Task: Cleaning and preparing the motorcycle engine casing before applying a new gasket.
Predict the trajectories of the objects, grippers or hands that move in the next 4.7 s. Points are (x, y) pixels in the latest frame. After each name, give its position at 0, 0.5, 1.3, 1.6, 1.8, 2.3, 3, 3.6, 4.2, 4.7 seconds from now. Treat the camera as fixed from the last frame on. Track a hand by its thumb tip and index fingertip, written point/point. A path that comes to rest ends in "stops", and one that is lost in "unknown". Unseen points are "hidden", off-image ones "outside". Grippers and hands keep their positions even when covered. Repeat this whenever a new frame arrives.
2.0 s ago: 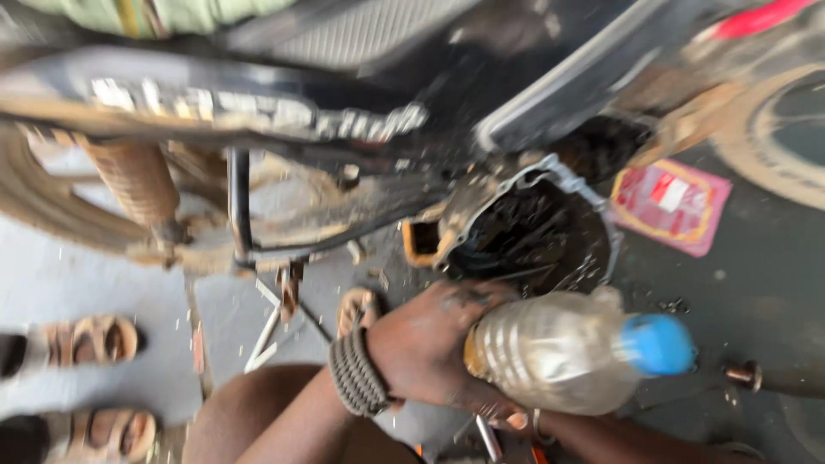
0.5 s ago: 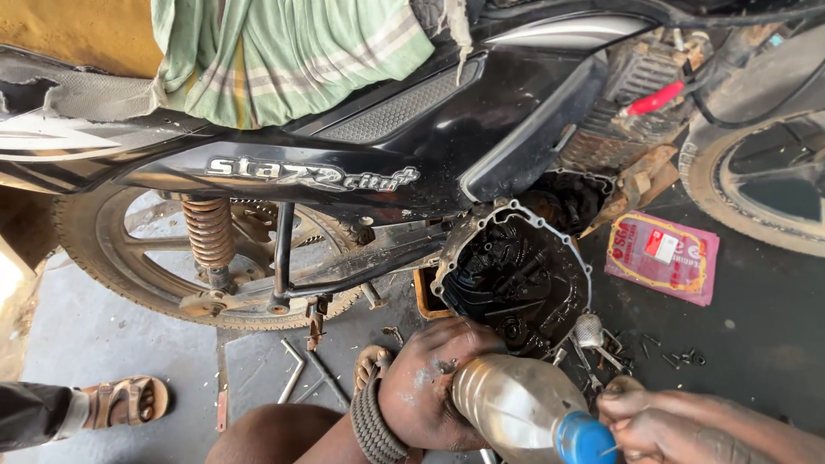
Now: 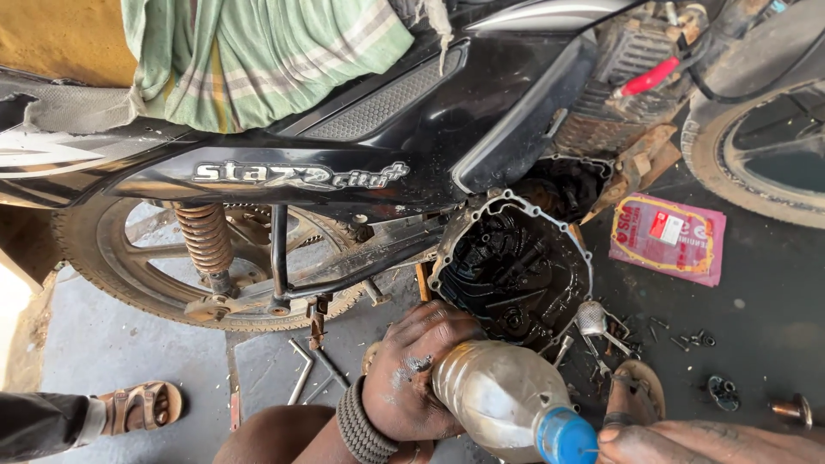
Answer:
clear plastic bottle with blue cap: (509, 400) (511, 387) (510, 361) (511, 361) (512, 363) (486, 366) (498, 426) (504, 438) (506, 419) (639, 291)
small thin white pin: (601, 435) (593, 429) (596, 343) (597, 341) (596, 338) (748, 297) hidden hidden hidden hidden
left hand: (488, 417)/(481, 334) (483, 404)/(479, 326) (477, 416)/(477, 336) (485, 430)/(490, 346) (485, 428)/(487, 348) (475, 411)/(481, 334) (477, 440)/(498, 373) (481, 448)/(505, 378) (495, 432)/(505, 358) (600, 388)/(586, 350)

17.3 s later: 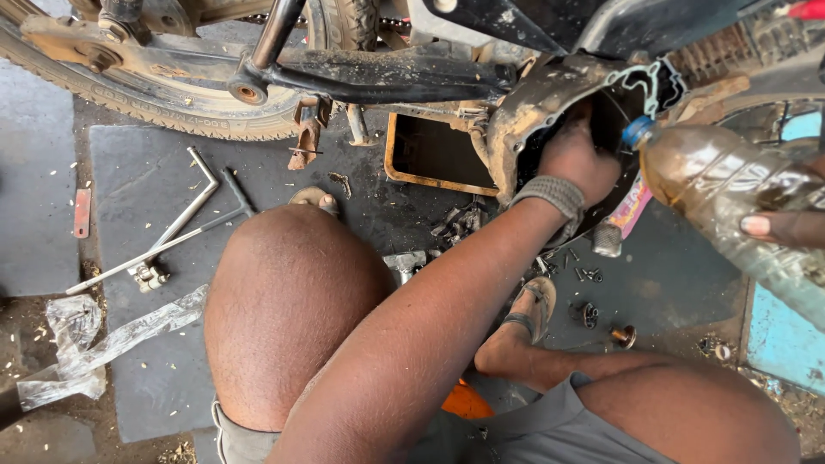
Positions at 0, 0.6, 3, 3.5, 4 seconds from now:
clear plastic bottle with blue cap: (737, 206) (729, 214) hidden hidden (715, 210)
left hand: (607, 156)/(585, 106) (596, 175)/(595, 134) (607, 203)/(596, 107) (601, 185)/(566, 106) (596, 179)/(576, 133)

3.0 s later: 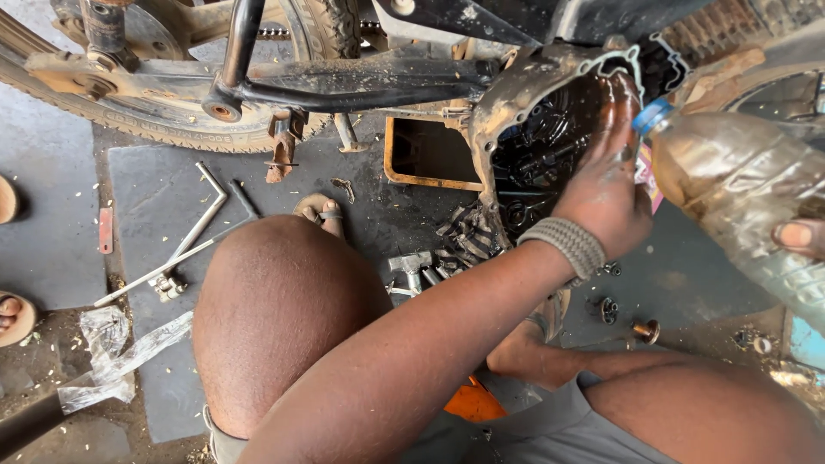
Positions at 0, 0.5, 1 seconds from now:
left hand: (636, 191)/(620, 87) (629, 172)/(588, 88) (624, 165)/(601, 117)

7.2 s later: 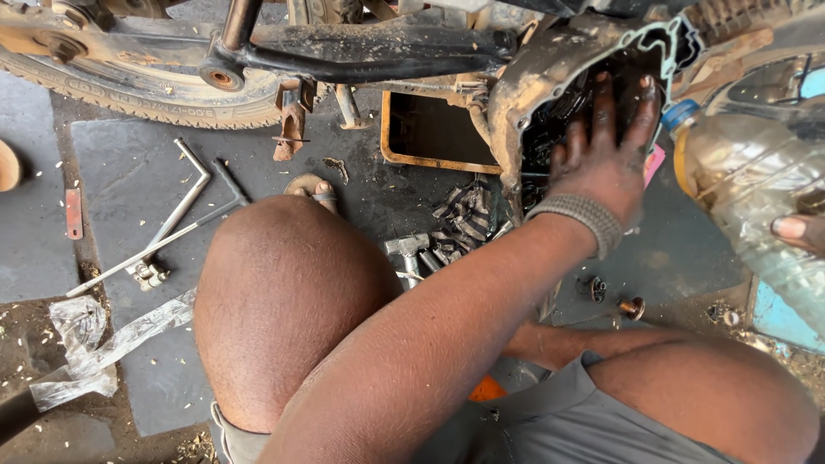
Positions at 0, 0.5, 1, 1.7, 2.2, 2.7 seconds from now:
left hand: (614, 196)/(653, 90) (613, 189)/(645, 90) (614, 157)/(630, 79) (594, 189)/(603, 151) (586, 204)/(585, 191) (582, 211)/(584, 186)

